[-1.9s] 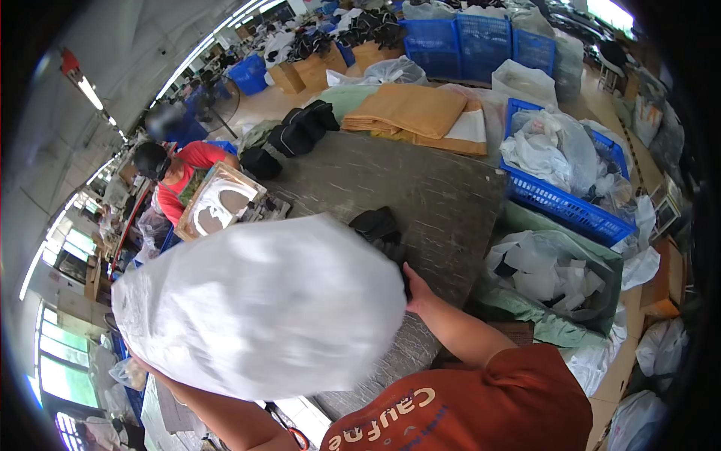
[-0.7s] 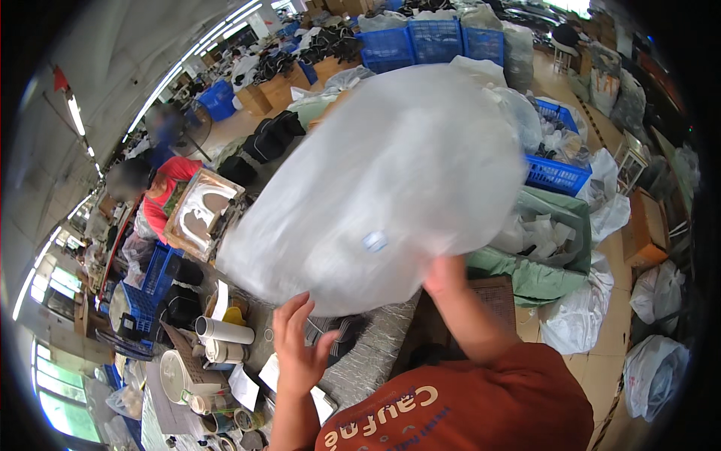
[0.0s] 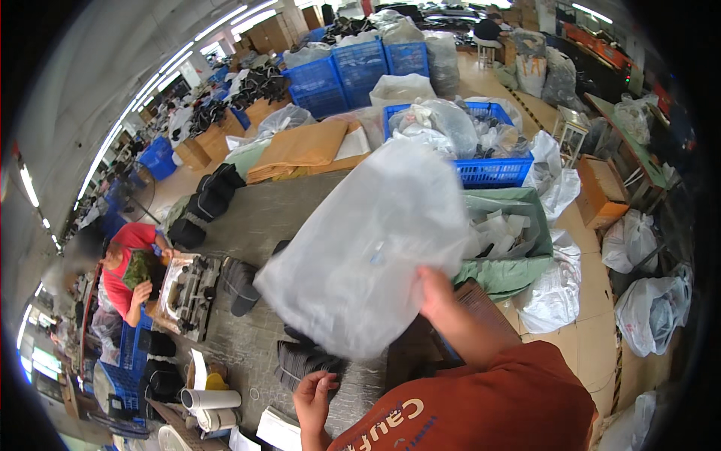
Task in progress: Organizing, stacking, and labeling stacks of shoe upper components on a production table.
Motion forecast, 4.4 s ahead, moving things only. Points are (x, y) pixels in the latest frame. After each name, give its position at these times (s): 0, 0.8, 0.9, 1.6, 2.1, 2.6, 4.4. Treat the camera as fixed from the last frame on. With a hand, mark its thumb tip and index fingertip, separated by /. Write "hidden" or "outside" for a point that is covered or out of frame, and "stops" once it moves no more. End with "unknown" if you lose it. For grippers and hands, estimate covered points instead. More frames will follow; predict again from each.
translucent white plastic bag: (370, 250) (425, 106) (427, 111) (422, 116) (428, 134) (429, 202) (429, 202)
banded bundle of dark shoe pieces: (239, 284) (239, 284) (239, 284) (239, 282) (250, 264) (253, 257) (253, 257)
bundle of dark grey shoe pieces: (306, 363) (306, 363) (306, 363) (306, 363) (306, 363) (306, 363) (303, 303)
bundle of black shoe pieces: hidden (297, 348) (297, 348) (297, 348) (297, 348) (297, 348) (314, 380)
left hand: (324, 380)/(325, 375) (346, 326)/(344, 327) (351, 316)/(349, 319) (251, 308)/(240, 316) (275, 286)/(263, 287) (262, 373)/(261, 377) (315, 402)/(314, 409)
right hand: (416, 268)/(413, 262) (470, 154)/(473, 143) (465, 157)/(467, 147) (462, 168)/(467, 162) (471, 184)/(481, 178) (467, 183)/(473, 180) (326, 315)/(303, 302)

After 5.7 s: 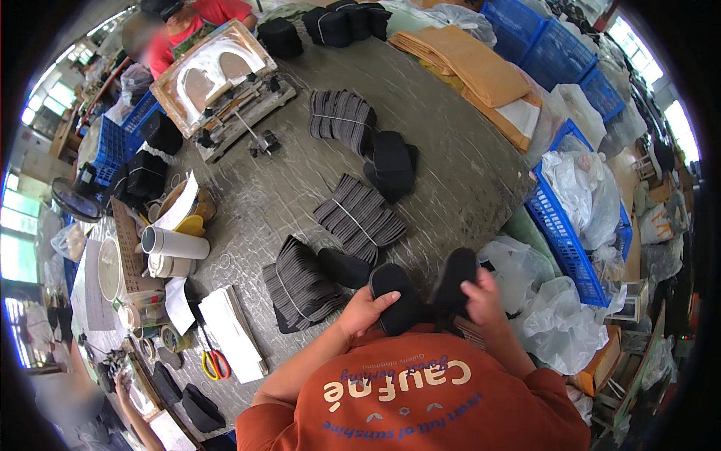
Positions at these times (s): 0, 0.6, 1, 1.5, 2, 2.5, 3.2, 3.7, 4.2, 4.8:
bundle of dark grey shoe pieces: (359, 218) (359, 218) (359, 218) (353, 219) (370, 237) (375, 245) (382, 242) (393, 238) (400, 220) (382, 216)
small stack of black shoe pieces: (395, 298) (369, 288) (364, 294) (348, 276) (328, 273) (328, 273) (328, 273) (328, 273) (328, 273) (341, 280)
black shoe piece with tan patch: (454, 282) (512, 277) stops
thin pale rubber band: (357, 222) (357, 222) (357, 222) (357, 222) (353, 224) (359, 223) (358, 253) (362, 256) (346, 266) hidden
left hand: (393, 294)/(395, 289) (363, 288)/(360, 275) (356, 295)/(357, 285) (338, 286)/(330, 273) (371, 242)/(356, 232) (363, 241)/(361, 241) (325, 250)/(331, 249) (336, 253)/(340, 251) (354, 270)/(363, 265) (349, 305)/(325, 297)
right hand: (462, 287)/(463, 274) (415, 182)/(427, 171) (403, 193)/(412, 177) (386, 245)/(360, 214) (400, 274)/(370, 223) (398, 278)/(363, 222) (416, 262)/(375, 215) (424, 255)/(381, 213) (427, 247)/(391, 195) (368, 299)/(352, 275)

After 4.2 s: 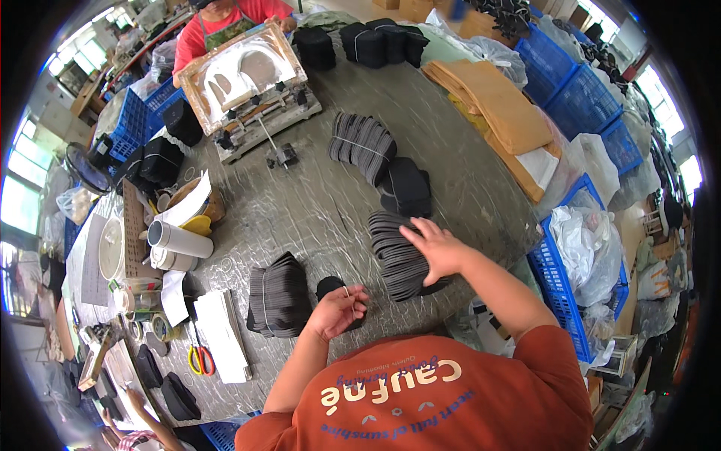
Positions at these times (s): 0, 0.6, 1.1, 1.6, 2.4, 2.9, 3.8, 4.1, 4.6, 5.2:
bundle of dark grey shoe pieces: (406, 255) (389, 249) (389, 249) (381, 218) stops
bundle of black shoe pieces: (278, 297) (278, 297) (278, 297) (284, 293) (340, 299) (340, 302) (306, 248) stops
small stack of black shoe pieces: (332, 291) (339, 302) (360, 319) (390, 257) (401, 256) stops
single black shoe piece: hidden hidden hidden hidden hidden (302, 316) (285, 303) (328, 285) (328, 301) (328, 301)
thin pale rubber band: (265, 299) (265, 299) (265, 299) (265, 299) (320, 318) hidden hidden hidden (331, 327) (328, 315)
left hand: (352, 296)/(362, 293) (341, 327)/(320, 315) (356, 330)/(360, 328) (259, 298)/(253, 296) (306, 309)/(305, 307) (295, 336)/(296, 333) (270, 314)/(267, 311) (314, 305)/(320, 293) (307, 326)/(314, 318) (291, 310)/(293, 307)
right hand: (426, 285)/(401, 230) (361, 325)/(350, 300) (376, 323)/(372, 310) (406, 252)/(393, 224) (356, 332)/(322, 283) (356, 324)/(324, 281) (349, 300)/(339, 269) (354, 310)/(364, 282) (346, 326)/(348, 317) (367, 311)/(366, 311)

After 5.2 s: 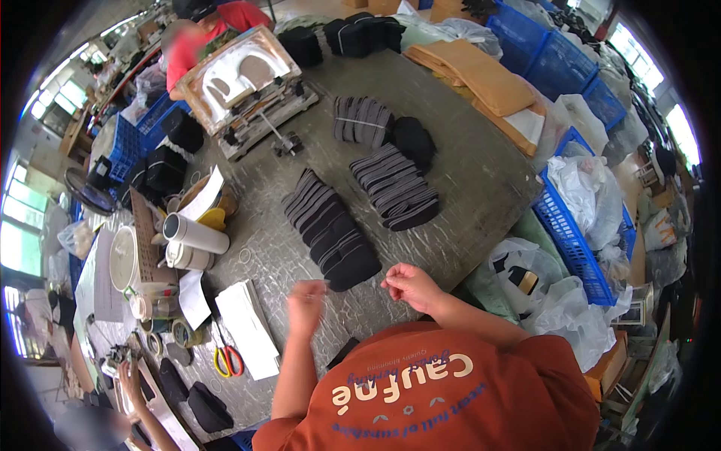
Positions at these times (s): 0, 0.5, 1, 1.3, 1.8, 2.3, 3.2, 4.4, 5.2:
banded bundle of dark shoe pieces: (363, 121) (363, 121) (344, 125) (331, 109) (320, 329) (336, 331) (341, 325) stops
black shoe pieces with brown tape: hidden hidden hidden hidden hidden (284, 321) (284, 295) (349, 314) (353, 311)
left hand: (314, 292)/(315, 288) (273, 291)/(256, 282) (293, 368)/(276, 367) (281, 342)/(263, 338) (281, 314)/(279, 312) (288, 319)/(296, 317) (298, 318)/(285, 316) (309, 319)/(307, 313) (312, 317)/(307, 313)
right hand: (390, 278)/(389, 278) (401, 158)/(396, 137) (371, 142)/(350, 123) (360, 141)/(349, 115) (354, 327)/(331, 328) (297, 309)/(295, 305) (304, 259)/(304, 258) (320, 306)/(317, 302) (330, 306)/(316, 300)

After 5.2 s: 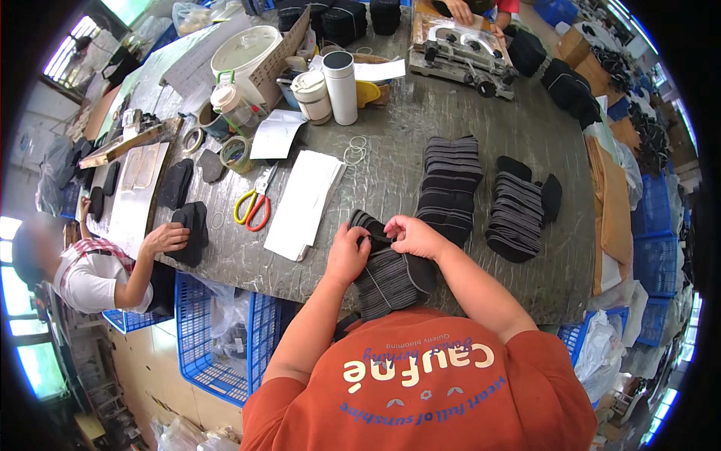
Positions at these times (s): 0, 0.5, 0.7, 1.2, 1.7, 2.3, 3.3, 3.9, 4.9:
banded bundle of dark shoe pieces: (385, 274) (385, 274) (384, 273) (380, 271) (382, 270) (387, 270) (412, 262) (428, 228) (428, 228)
black shoe pieces with brown tape: (421, 272) (420, 276) (422, 273) (419, 270) (419, 223) (533, 326) (509, 370) hidden hidden
left hand: (368, 244)/(367, 236) (356, 235)/(354, 233) (359, 236)/(356, 233) (367, 253)/(357, 235) (370, 253)/(358, 235) (360, 254)/(351, 220) (342, 270)/(314, 243) (327, 248)/(303, 229) (322, 262)/(296, 247)
right hand: (392, 249)/(384, 234) (396, 248)/(386, 235) (395, 242)/(384, 229) (393, 234)/(386, 223) (424, 197)/(423, 192) (523, 302)/(515, 310) (541, 322)/(552, 326) (500, 261)/(520, 230) (548, 216)/(550, 209)

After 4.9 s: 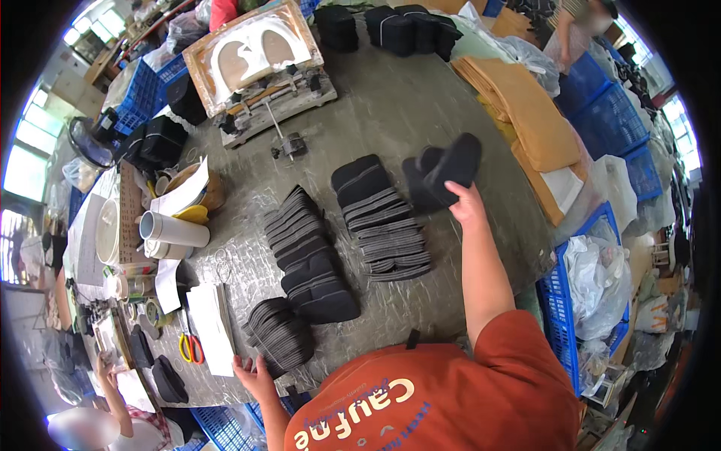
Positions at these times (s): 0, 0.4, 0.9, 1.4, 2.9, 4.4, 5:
banded bundle of dark shoe pieces: (279, 335) (279, 335) (279, 335) (279, 335) (406, 267) (492, 262) (492, 262)
loose pile of black shoe pieces: (443, 173) (512, 195) (454, 181) (468, 183) stops
white paper label slip: hidden hidden hidden hidden hidden (223, 316) (272, 334)
left hand: (258, 359)/(235, 356) (254, 348)/(249, 347) (242, 340)/(238, 335) (259, 327)/(256, 326) (289, 309)/(277, 287) (216, 322)/(203, 321) (267, 356)/(261, 350)
right hand: (444, 186)/(448, 172) (508, 187)/(495, 171) (468, 184)/(458, 175) (362, 280)/(371, 228) (421, 308)/(431, 285) (330, 351)/(318, 347) (271, 324)/(265, 320)

